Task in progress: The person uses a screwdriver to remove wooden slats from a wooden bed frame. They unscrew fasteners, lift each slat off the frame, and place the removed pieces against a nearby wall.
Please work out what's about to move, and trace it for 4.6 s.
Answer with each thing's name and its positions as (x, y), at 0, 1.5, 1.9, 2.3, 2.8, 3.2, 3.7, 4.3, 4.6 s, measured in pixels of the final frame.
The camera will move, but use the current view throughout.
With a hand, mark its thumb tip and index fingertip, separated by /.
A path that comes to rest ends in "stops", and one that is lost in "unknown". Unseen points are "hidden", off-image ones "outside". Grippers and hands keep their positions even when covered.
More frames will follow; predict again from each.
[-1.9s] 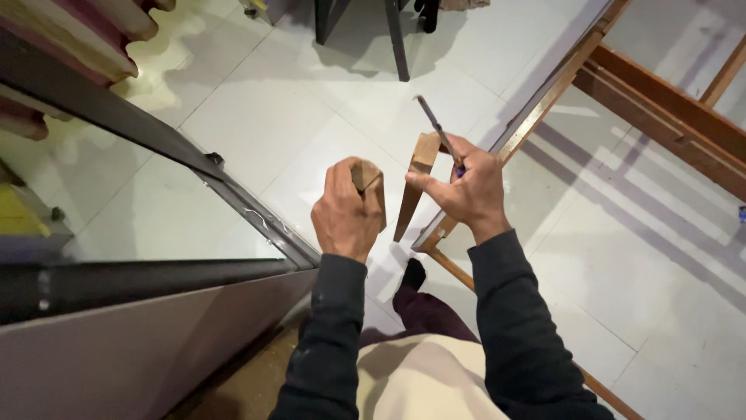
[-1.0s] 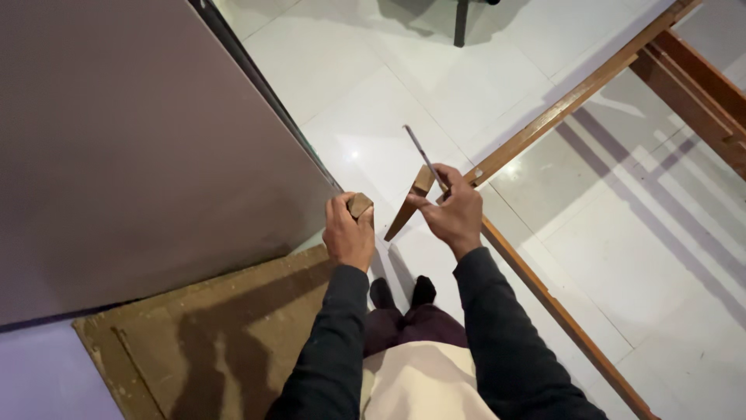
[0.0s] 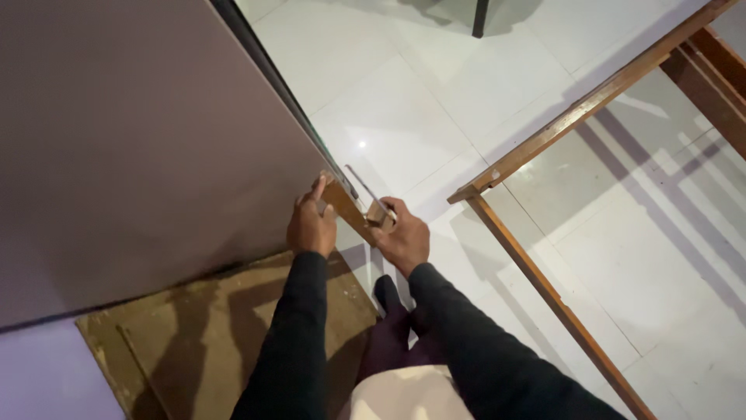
purple-handled screwdriver: (373, 196) (351, 178) (434, 148) (608, 207) outside outside outside outside outside
wooden slat with nail: (347, 210) (330, 205) (343, 188) (343, 188) (343, 188) (343, 188) hidden hidden hidden
wooden slat: (378, 218) (344, 211) (351, 196) stops
left hand: (331, 207)/(323, 175) (324, 193)/(287, 167) (419, 157)/(408, 151) (589, 210)/(580, 222) outside outside outside outside outside
right hand: (370, 225)/(384, 199) (348, 199)/(349, 188) (441, 178)/(435, 157) (609, 243)/(619, 229) outside outside outside outside outside

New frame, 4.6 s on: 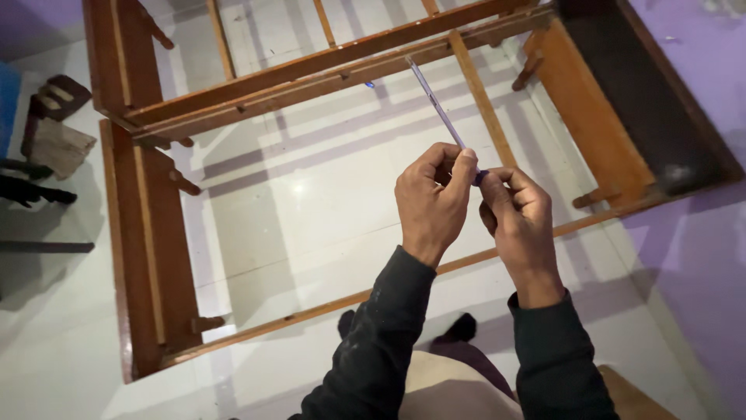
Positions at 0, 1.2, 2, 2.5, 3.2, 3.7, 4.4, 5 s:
purple-handled screwdriver: (457, 139) (610, 90) (688, 32) (635, 119) (570, 179) (561, 189) (557, 152) (601, 88)
light brown wooden slat: (488, 119) (488, 119) (488, 119) (488, 119) (530, 170) (530, 165) (516, 138) (550, 102)
left hand: (469, 150)/(469, 164) (629, 94)/(618, 107) (647, 66)/(626, 76) (591, 141)/(581, 145) (564, 204)/(550, 204) (573, 191)/(548, 192) (587, 166)/(552, 187) (518, 166)/(511, 155)
right hand: (488, 174)/(476, 188) (605, 136)/(606, 140) (679, 57)/(706, 74) (621, 121)/(635, 135) (553, 190)/(558, 187) (551, 203)/(556, 201) (560, 149)/(552, 173) (592, 59)/(565, 82)

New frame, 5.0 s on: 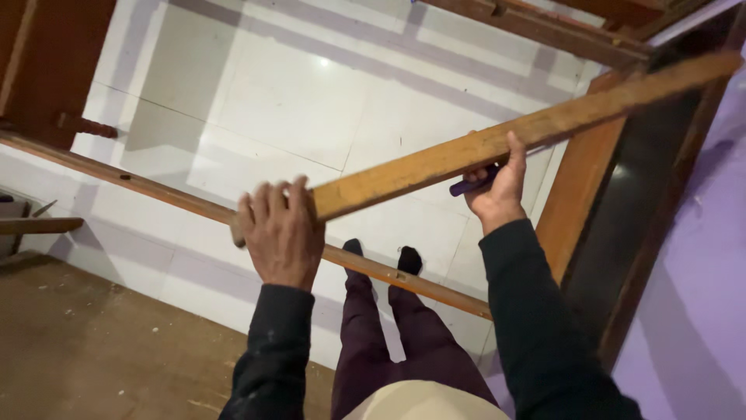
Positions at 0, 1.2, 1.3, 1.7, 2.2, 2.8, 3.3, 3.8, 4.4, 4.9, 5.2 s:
purple-handled screwdriver: (501, 170) (461, 165) (426, 172) (239, 174) outside outside outside outside outside outside outside
light brown wooden slat: (490, 146) (347, 150) (326, 155) (229, 159) (71, 173) outside outside outside outside outside outside
left hand: (309, 194)/(299, 177) (143, 253)/(237, 196) (96, 261)/(196, 200) outside outside outside outside outside outside outside outside
right hand: (514, 129)/(476, 135) (457, 148)/(387, 122) (403, 167)/(359, 137) (175, 175)/(214, 171) outside outside outside outside outside outside outside

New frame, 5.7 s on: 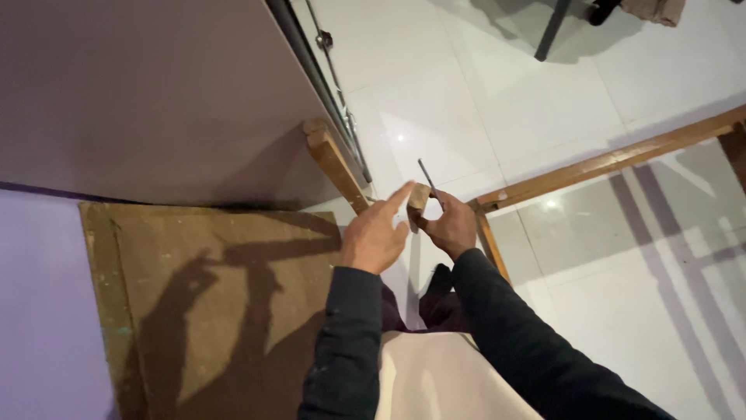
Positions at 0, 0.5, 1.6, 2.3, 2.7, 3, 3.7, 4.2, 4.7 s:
purple-handled screwdriver: (432, 187) (422, 173) (379, 175) (375, 171) (376, 169) (372, 170) (400, 143) (463, 121) (572, 190)
light brown wooden slat: (417, 203) (410, 184) (361, 183) (361, 178) (363, 178) (365, 173) (390, 168) stops
left hand: (404, 223)/(411, 179) (389, 216)/(406, 171) (365, 202)/(354, 158) (360, 196)/(355, 151) (356, 200)/(348, 156) (353, 204)/(353, 172) (353, 166)/(336, 149) (423, 176)/(428, 168) (505, 226)/(506, 218)
right hand: (412, 212)/(427, 191) (400, 191)/(420, 171) (368, 188)/(365, 156) (362, 182)/(360, 150) (365, 182)/(364, 149) (360, 181)/(362, 151) (401, 124)/(381, 126) (470, 112)/(438, 102) (647, 177)/(621, 135)

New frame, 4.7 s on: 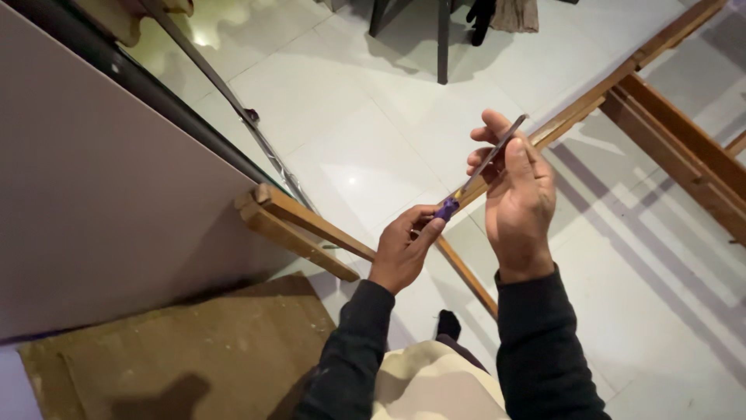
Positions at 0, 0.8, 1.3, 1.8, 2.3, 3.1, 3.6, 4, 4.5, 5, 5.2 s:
purple-handled screwdriver: (478, 173) (668, 182) (744, 242) outside outside outside outside outside outside outside outside
left hand: (442, 222)/(442, 215) (619, 248)/(607, 244) (654, 294)/(658, 291) outside outside outside outside outside outside outside outside
right hand: (519, 143)/(489, 116) (684, 188)/(647, 176) outside/(716, 234) outside outside outside outside outside outside outside outside

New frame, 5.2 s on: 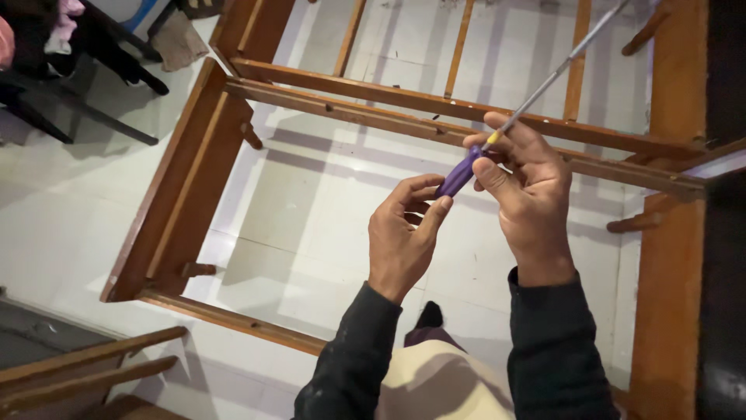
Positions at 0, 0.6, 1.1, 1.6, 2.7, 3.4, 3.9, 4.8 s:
purple-handled screwdriver: (519, 113) (625, 116) (638, 93) (625, 16) outside outside (737, 41) (647, 143)
left hand: (450, 200)/(441, 180) (554, 184)/(540, 165) (600, 153)/(590, 121) (585, 74)/(583, 43) outside (695, 18)/(666, 16) (632, 62)/(624, 67) (589, 154)/(583, 157)
right hand: (476, 160)/(489, 115) (575, 151)/(587, 126) (591, 137)/(599, 110) (592, 60)/(592, 48) outside (732, 10)/(723, 8) (723, 53)/(709, 57) (647, 149)/(635, 153)

